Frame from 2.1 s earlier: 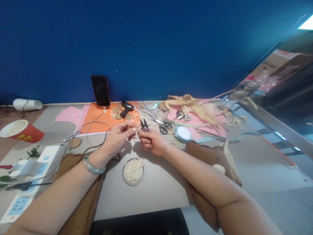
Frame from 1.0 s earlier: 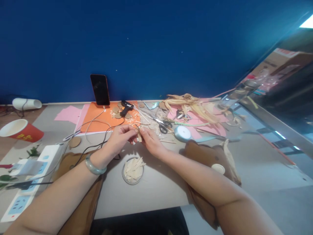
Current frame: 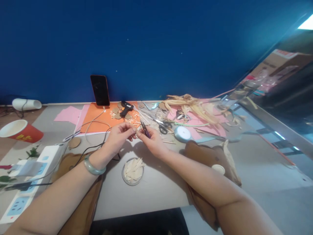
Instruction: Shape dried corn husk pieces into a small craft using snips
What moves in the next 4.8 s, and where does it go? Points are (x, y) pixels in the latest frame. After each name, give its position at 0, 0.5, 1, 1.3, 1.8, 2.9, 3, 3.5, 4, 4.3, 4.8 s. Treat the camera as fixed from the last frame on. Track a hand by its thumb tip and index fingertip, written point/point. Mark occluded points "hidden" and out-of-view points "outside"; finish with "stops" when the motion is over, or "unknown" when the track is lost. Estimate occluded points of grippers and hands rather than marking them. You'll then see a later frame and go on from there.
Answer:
small black thread snips: (145, 130) (138, 129) (137, 130) (137, 130) (139, 130) (148, 127) (148, 127) (146, 128) (140, 131) (138, 131) (137, 132)
left hand: (138, 128)/(135, 130) (135, 125)/(132, 129) (137, 126)/(133, 130) (136, 126)/(133, 130) (134, 124)/(132, 128) (138, 128)/(135, 130) (139, 130)/(136, 131) (141, 135)/(138, 136) (139, 129)/(135, 131) stops

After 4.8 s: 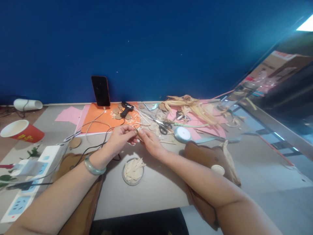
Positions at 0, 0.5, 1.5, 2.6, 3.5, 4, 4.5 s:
small black thread snips: (137, 132) (154, 119) (147, 123) (140, 132) stops
small corn husk piece: (137, 136) (139, 163) hidden hidden hidden hidden hidden
small corn husk piece: hidden hidden (140, 130) (138, 134) (138, 134) (133, 127) (134, 128)
left hand: (140, 130)/(136, 133) (140, 156)/(140, 159) (139, 134)/(138, 132) (140, 129)/(136, 133) (141, 130)/(137, 135) (134, 124)/(129, 126) (132, 122)/(128, 124)
right hand: (139, 130)/(141, 139) (148, 120)/(151, 126) (141, 128)/(143, 130) (140, 126)/(142, 137) (139, 128)/(139, 138) (144, 125)/(141, 136) (141, 127)/(140, 138)

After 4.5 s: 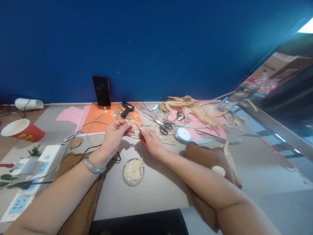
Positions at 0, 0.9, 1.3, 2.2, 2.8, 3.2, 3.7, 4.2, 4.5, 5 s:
small black thread snips: (140, 131) (140, 130) (143, 128) (148, 127) (145, 128) (139, 131) (139, 131) (139, 131) (140, 131) (141, 133)
small corn husk piece: (134, 128) (136, 129) (134, 129) (137, 129) (137, 130) (136, 130) (136, 129) (135, 130) (136, 130) (139, 135)
left hand: (133, 123)/(129, 124) (134, 124)/(130, 127) (137, 127)/(132, 130) (138, 131)/(134, 125) (136, 126)/(132, 129) (136, 125)/(131, 128) (137, 126)/(133, 129) (137, 126)/(133, 130) (137, 126)/(133, 130) (141, 130)/(138, 136)
right hand: (141, 127)/(141, 139) (141, 127)/(141, 140) (144, 125)/(143, 136) (139, 130)/(143, 133) (140, 129)/(141, 135) (141, 128)/(138, 139) (141, 129)/(139, 140) (140, 129)/(140, 140) (141, 127)/(141, 139) (141, 127)/(143, 137)

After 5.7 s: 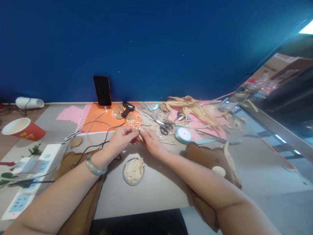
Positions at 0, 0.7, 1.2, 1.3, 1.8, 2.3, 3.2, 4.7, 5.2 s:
small corn husk piece: (140, 136) (139, 136) (139, 135) (139, 135) (140, 137) (140, 137) (140, 138) (136, 131) (136, 130)
left hand: (141, 132)/(138, 137) (141, 132)/(138, 137) (141, 133)/(138, 136) (141, 133)/(138, 137) (142, 134)/(138, 138) (142, 134)/(138, 138) (142, 134)/(138, 138) (138, 127)/(134, 130) (138, 127)/(133, 129)

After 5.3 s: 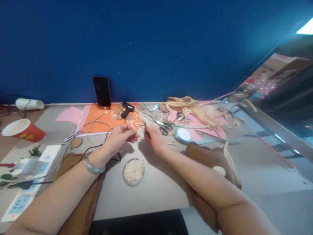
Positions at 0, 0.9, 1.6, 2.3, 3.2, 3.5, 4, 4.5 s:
small black thread snips: (145, 126) (145, 133) (146, 131) (146, 126) (148, 128) (143, 126) (141, 132) (140, 132)
left hand: (139, 132)/(135, 135) (137, 144)/(136, 146) (138, 130)/(136, 132) (138, 127)/(136, 130) (140, 130)/(137, 131) (140, 129)/(137, 132) (142, 132)/(138, 134) (143, 132)/(138, 134)
right hand: (147, 123)/(146, 133) (144, 136)/(145, 138) (138, 133)/(141, 137) (140, 130)/(142, 135) (138, 131)/(143, 135) (143, 127)/(143, 136) (142, 128)/(143, 138) (141, 128)/(142, 139)

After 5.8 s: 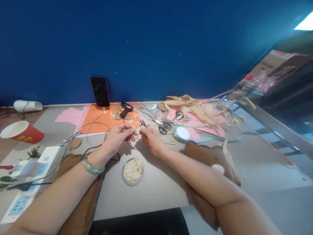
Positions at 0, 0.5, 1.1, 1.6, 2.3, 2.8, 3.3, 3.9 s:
small black thread snips: (143, 124) (156, 116) (146, 123) (145, 124) (144, 127) (144, 127) (138, 128) (139, 131)
small corn husk piece: (137, 131) (138, 164) hidden hidden hidden hidden hidden hidden
left hand: (136, 129)/(133, 130) (137, 161)/(138, 162) (141, 148)/(138, 148) (138, 130)/(136, 130) (135, 127)/(130, 128) (138, 130)/(131, 131) (134, 126)/(129, 127) (135, 126)/(128, 126)
right hand: (142, 125)/(142, 134) (150, 118)/(153, 123) (147, 125)/(147, 126) (137, 129)/(140, 131) (135, 132)/(140, 134) (136, 132)/(140, 134) (140, 127)/(139, 137) (139, 126)/(139, 138)

